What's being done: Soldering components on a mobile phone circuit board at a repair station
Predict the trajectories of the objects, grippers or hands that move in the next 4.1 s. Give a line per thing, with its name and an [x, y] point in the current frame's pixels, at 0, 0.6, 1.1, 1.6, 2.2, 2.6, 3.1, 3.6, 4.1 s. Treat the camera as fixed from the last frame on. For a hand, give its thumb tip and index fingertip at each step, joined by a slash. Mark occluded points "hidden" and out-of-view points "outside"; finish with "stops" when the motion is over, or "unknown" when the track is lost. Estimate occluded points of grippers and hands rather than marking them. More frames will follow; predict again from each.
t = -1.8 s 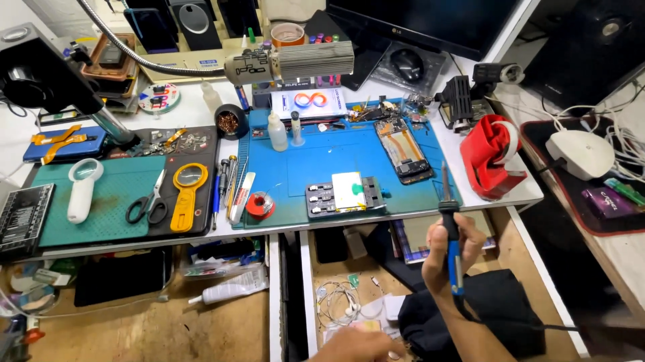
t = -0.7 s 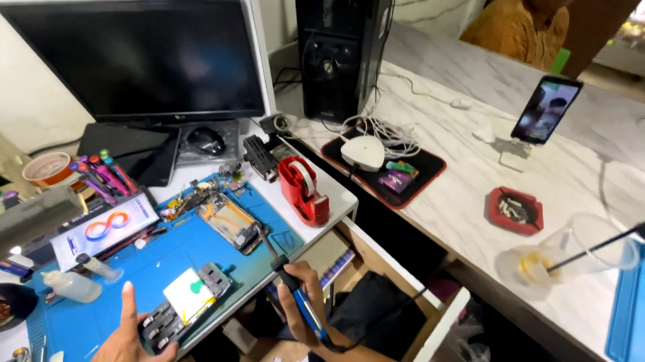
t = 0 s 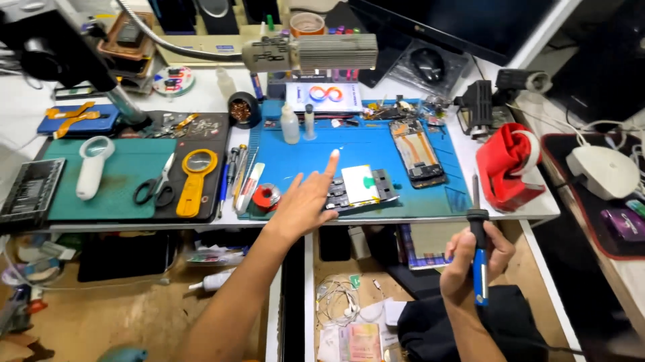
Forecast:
blue and black soldering iron: [479, 239] [485, 241] [471, 250] [468, 247] [467, 243] stops
left hand: [339, 218]/[335, 155] [330, 212]/[318, 159] [271, 191]/[252, 163] [258, 190]/[242, 164] [258, 199]/[263, 183] [265, 194]/[268, 181] [275, 187]/[274, 174] [273, 188]/[269, 171] [271, 191]/[268, 182]
right hand: [470, 236]/[484, 226] [477, 241]/[491, 231] [461, 243]/[475, 230] [461, 249]/[470, 235] [459, 245]/[468, 229] stops

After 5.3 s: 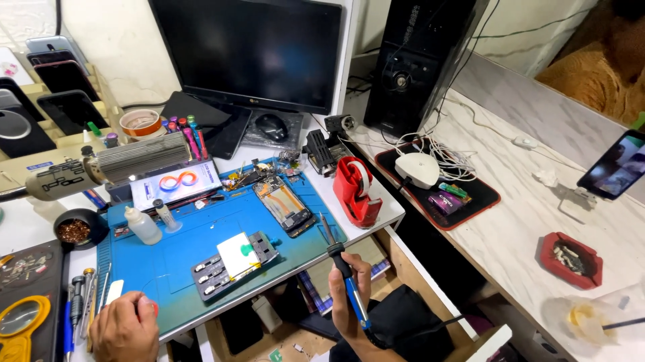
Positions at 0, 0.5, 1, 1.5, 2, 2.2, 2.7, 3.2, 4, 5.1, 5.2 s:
blue and black soldering iron: [343, 267] [341, 268] [343, 267] [346, 264] [348, 275] [328, 288] [329, 292] [315, 301] [321, 305] [315, 300] [315, 300]
red solder wire spool: [153, 310] [141, 311] [106, 312] [222, 353] [275, 349] [267, 351] [280, 355] hidden hidden hidden hidden
left hand: [140, 296]/[138, 296] [148, 298]/[135, 292] [102, 291]/[97, 293] [199, 318]/[213, 307] [274, 317]/[286, 319] [267, 318]/[279, 318] [284, 325]/[294, 321] [284, 328]/[288, 315] [275, 325]/[279, 327] stops
right hand: [334, 273]/[341, 254] [334, 273]/[339, 256] [335, 272]/[340, 255] [339, 273]/[343, 253] [337, 274]/[335, 263] [309, 300]/[314, 284] [300, 304]/[312, 292] [290, 316]/[300, 301] [291, 317]/[303, 303] [285, 319]/[297, 298] [286, 319]/[296, 301]

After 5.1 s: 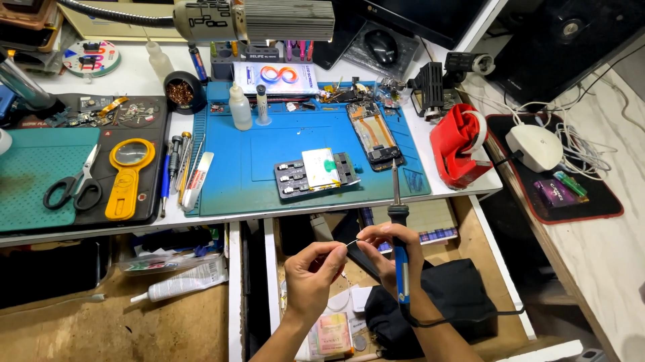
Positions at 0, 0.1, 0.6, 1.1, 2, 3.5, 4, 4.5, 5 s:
blue and black soldering iron: [399, 238] [399, 238] [396, 241] [398, 244] [400, 240] [426, 219] stops
left hand: [344, 249]/[346, 251] [343, 247]/[345, 250] [341, 247]/[344, 248] [344, 248]/[347, 251] [345, 249]/[348, 248] [309, 232]/[309, 236] stops
right hand: [360, 245]/[383, 230] [361, 245]/[381, 232] [360, 247]/[383, 235] [361, 247]/[382, 238] [365, 243]/[386, 237] [429, 218]/[424, 210] [431, 219]/[426, 218] [428, 220]/[424, 212] [419, 224]/[425, 210]

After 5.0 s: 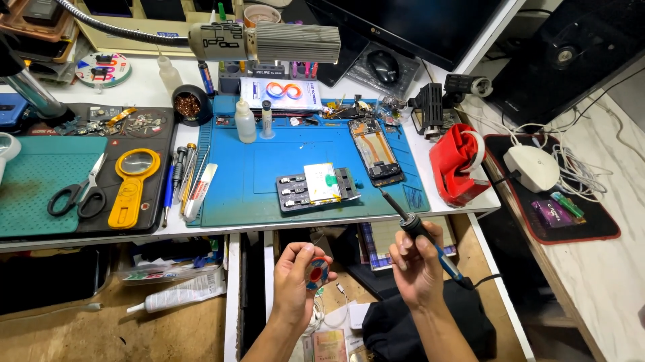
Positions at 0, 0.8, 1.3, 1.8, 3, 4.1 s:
red solder wire spool: [316, 274] [317, 272] [317, 272] [316, 270] [290, 234] [297, 238]
left hand: [311, 245]/[313, 251] [311, 245]/[313, 251] [312, 246]/[314, 251] [311, 245]/[312, 251] [280, 210]/[281, 213] [292, 212]/[296, 212]

